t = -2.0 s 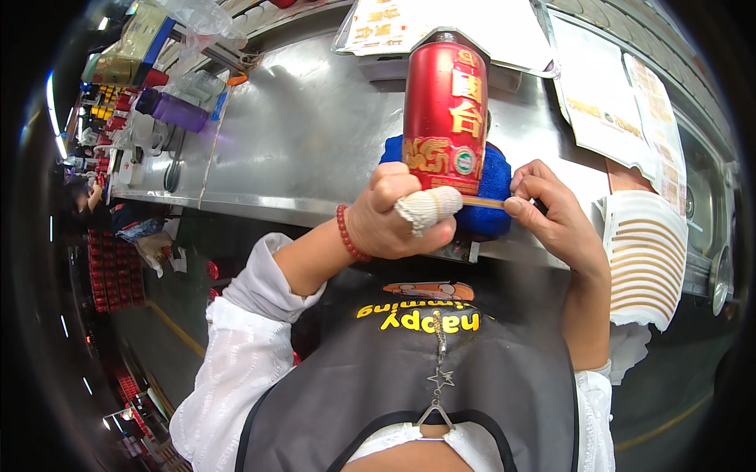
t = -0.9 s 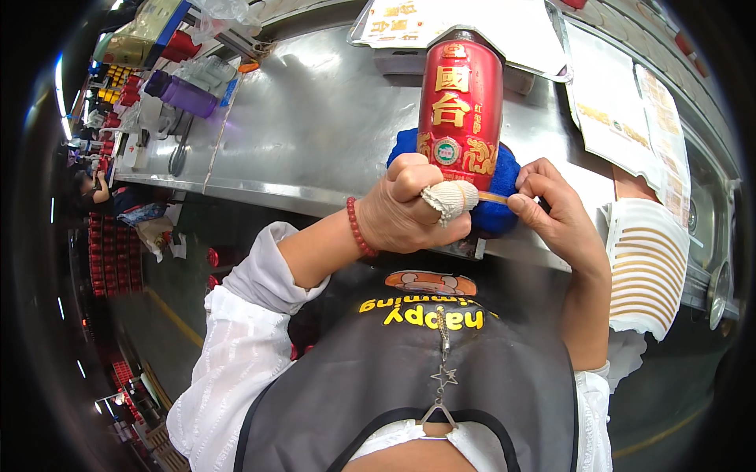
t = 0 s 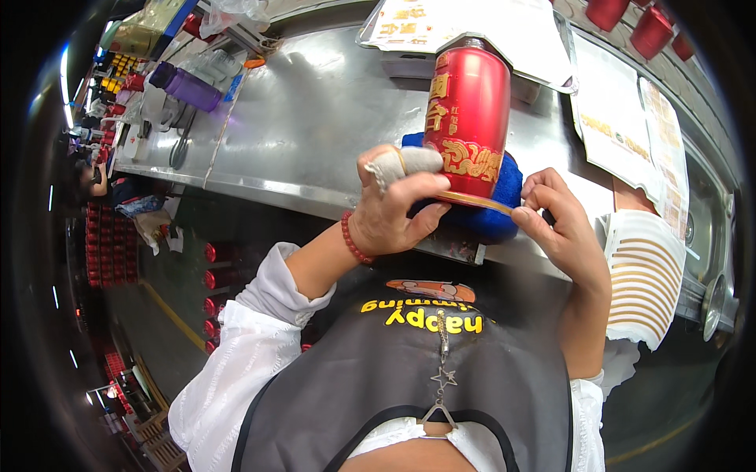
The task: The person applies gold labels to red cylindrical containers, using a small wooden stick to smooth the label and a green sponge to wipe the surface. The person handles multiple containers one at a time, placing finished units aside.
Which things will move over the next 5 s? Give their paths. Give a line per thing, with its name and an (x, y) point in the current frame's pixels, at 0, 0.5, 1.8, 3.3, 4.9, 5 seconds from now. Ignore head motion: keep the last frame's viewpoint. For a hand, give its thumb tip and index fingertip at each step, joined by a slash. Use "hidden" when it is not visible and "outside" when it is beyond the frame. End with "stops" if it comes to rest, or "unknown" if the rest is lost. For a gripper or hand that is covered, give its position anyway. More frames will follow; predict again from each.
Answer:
thin gold strip label: (472, 201) (485, 203) (488, 203) (476, 201) stops
left hand: (442, 204)/(443, 183) (436, 220)/(455, 214) (435, 218)/(455, 210) (457, 193)/(439, 131) (439, 212)/(441, 185) (438, 213)/(444, 193)
right hand: (514, 217)/(534, 220) (524, 218)/(546, 227) (531, 213)/(547, 219) (511, 208)/(530, 218) (503, 205)/(523, 214) (504, 205)/(523, 214)

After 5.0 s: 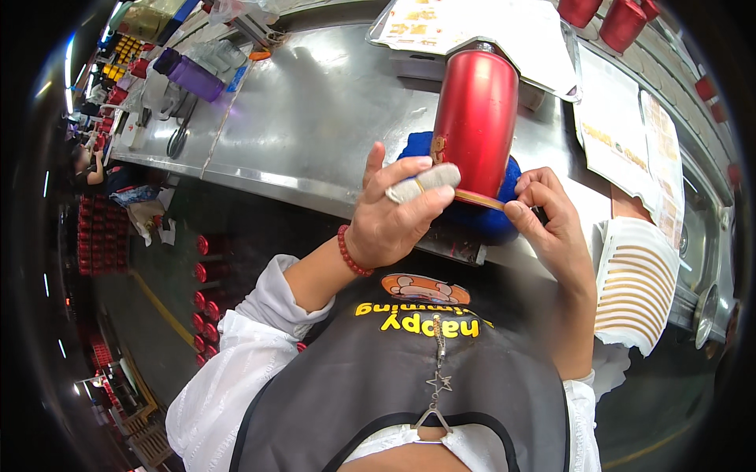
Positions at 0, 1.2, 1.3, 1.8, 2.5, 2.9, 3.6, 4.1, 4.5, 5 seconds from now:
red bottle with gold lettering: (475, 125) (475, 117) (475, 118) (477, 122) (475, 120) (475, 119) (475, 118) (483, 111) (483, 112) (460, 122)
thin gold strip label: (475, 198) (482, 200) (468, 196) (462, 193) (472, 199) (484, 201) (457, 195) (470, 196) (473, 198) (442, 196)
dark green smoothing pad: hidden (538, 214) (533, 214) hidden hidden hidden (500, 213) (503, 213) (506, 217) hidden
left hand: (442, 211)/(450, 191) (470, 199)/(491, 174) (458, 198)/(465, 155) (473, 190)/(447, 111) (443, 217)/(456, 201) (447, 219)/(470, 204) (455, 201)/(474, 156) (472, 197)/(466, 126) (471, 193)/(473, 127) (444, 198)/(414, 130)
right hand: (506, 206)/(525, 216) (509, 206)/(518, 204) (506, 212)/(512, 202) (496, 229)/(497, 196) (494, 233)/(495, 198) (495, 231)/(497, 196) (514, 192)/(515, 174) (506, 197)/(508, 181) (508, 198)/(510, 184) (636, 193)/(629, 157)

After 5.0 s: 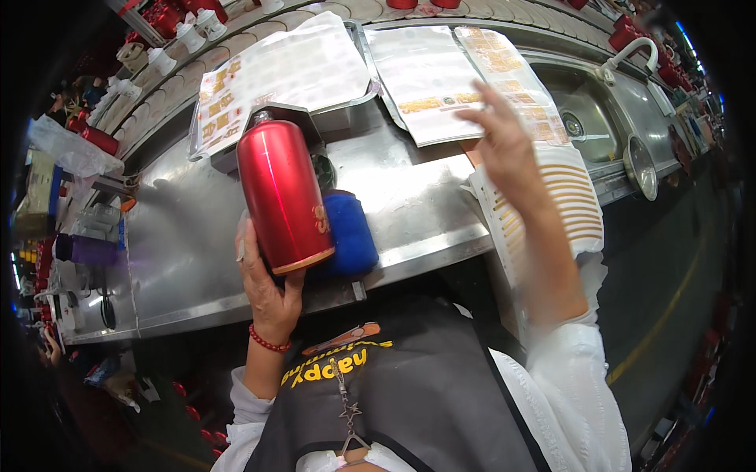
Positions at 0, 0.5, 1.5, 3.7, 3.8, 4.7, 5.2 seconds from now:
thin gold strip label: (304, 262) (307, 278) (321, 260) (316, 264) (317, 265) (308, 263) (303, 264)
dark green smoothing pad: hidden hidden hidden (306, 152) (299, 138) (261, 117) (315, 231)
square gold character label: hidden (540, 89) (388, 80) (289, 173) (290, 172) (277, 173) (281, 174)
left hand: (306, 263)/(252, 222) (302, 270)/(252, 232) (323, 261)/(265, 214) (282, 179)/(259, 150) (279, 177)/(262, 148) (311, 295)/(310, 236) (272, 263)/(257, 208)
right hand: (489, 134)/(461, 108) (547, 84)/(555, 84) (393, 69)/(407, 66) (314, 153)/(306, 129) (292, 143)/(296, 127) (254, 120)/(260, 107) (321, 241)/(307, 225)

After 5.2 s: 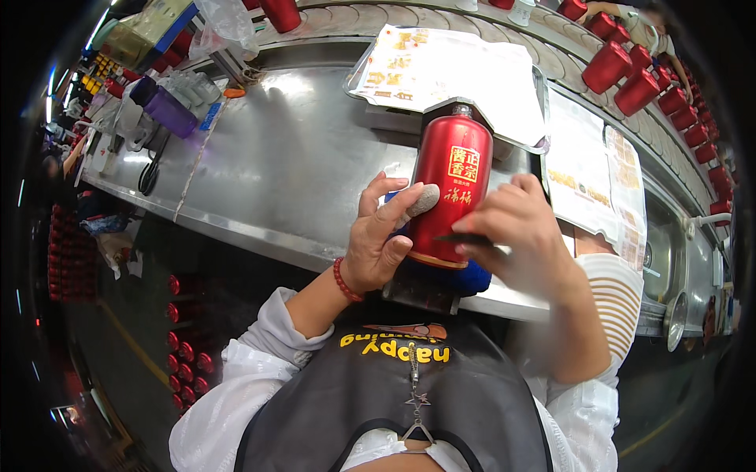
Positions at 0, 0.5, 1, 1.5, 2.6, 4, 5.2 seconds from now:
red bottle with gold lettering: (451, 186) (453, 188) (466, 197) (197, 280) (186, 302) (211, 315) (216, 316)
thin gold strip label: (436, 261) (440, 258) (291, 279) (224, 286) (218, 290) (260, 323) (267, 319)
dark green smoothing pad: (469, 241) (468, 176) (568, 198) (484, 184) (248, 305) (290, 327) (305, 331)
square gold character label: (462, 172) (472, 165) (479, 170) (200, 272) (181, 298) hidden hidden
left hand: (409, 243)/(414, 184) (420, 121)/(441, 126) (457, 112)/(457, 124) (167, 272)/(167, 275) (147, 311)/(153, 306) (154, 302)/(163, 290) (158, 315)/(163, 299)
right hand: (466, 250)/(469, 233) (473, 194)/(477, 180) (582, 185)/(575, 166) (484, 158)/(473, 140) (250, 311)/(228, 290) (278, 315)/(259, 302) (278, 315)/(269, 300)

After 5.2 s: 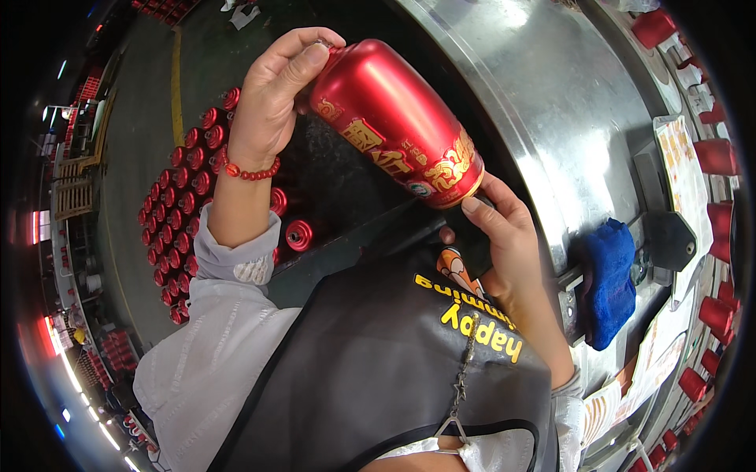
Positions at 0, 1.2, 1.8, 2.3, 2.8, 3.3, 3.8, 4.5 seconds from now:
red bottle with gold lettering: (396, 124) (542, 122) (646, 285) (660, 279) (655, 275) stops
thin gold strip label: (465, 195) (557, 236) (600, 314) (622, 307) (614, 316) stops
dark green smoothing pad: (470, 240) (538, 275) (581, 370) (598, 366) (613, 339) (611, 335) stops
left hand: (318, 45)/(340, 38) outside (696, 239)/(681, 234) (676, 269)/(680, 213) (590, 303)/(603, 314) stops
right hand: (466, 198)/(456, 169) (564, 238)/(549, 197) (612, 362)/(609, 330) (608, 357)/(614, 339) (623, 332)/(623, 325) (624, 324)/(623, 319) stops

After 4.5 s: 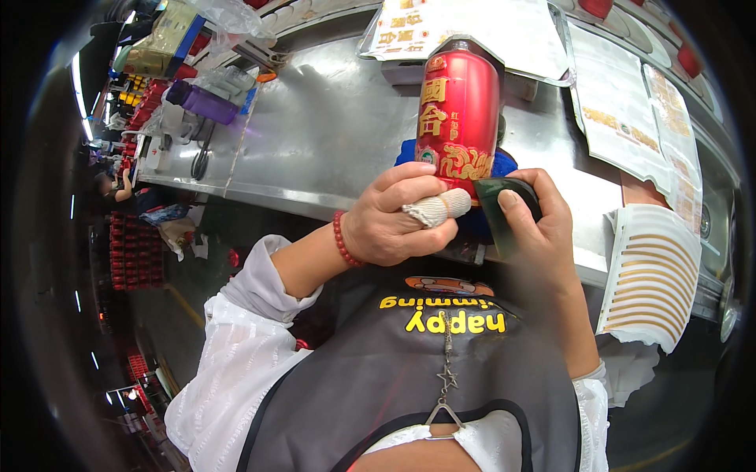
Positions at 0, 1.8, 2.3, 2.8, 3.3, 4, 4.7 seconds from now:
red bottle with gold lettering: (458, 122) (274, 204) (238, 226) (248, 233) hidden hidden hidden
thin gold strip label: (474, 202) (325, 266) hidden hidden hidden hidden hidden
dark green smoothing pad: (506, 212) (371, 215) (341, 190) hidden hidden hidden hidden
left hand: (439, 227)/(443, 226) (164, 165)/(182, 153) (224, 223)/(220, 230) (243, 228)/(242, 237) (236, 227)/(232, 234) (279, 183)/(281, 178) (278, 13)/(287, 7)
right hand: (502, 193)/(505, 186) (368, 227)/(337, 170) (359, 200)/(327, 193) (361, 225)/(335, 203) (370, 11)/(350, 6) outside outside

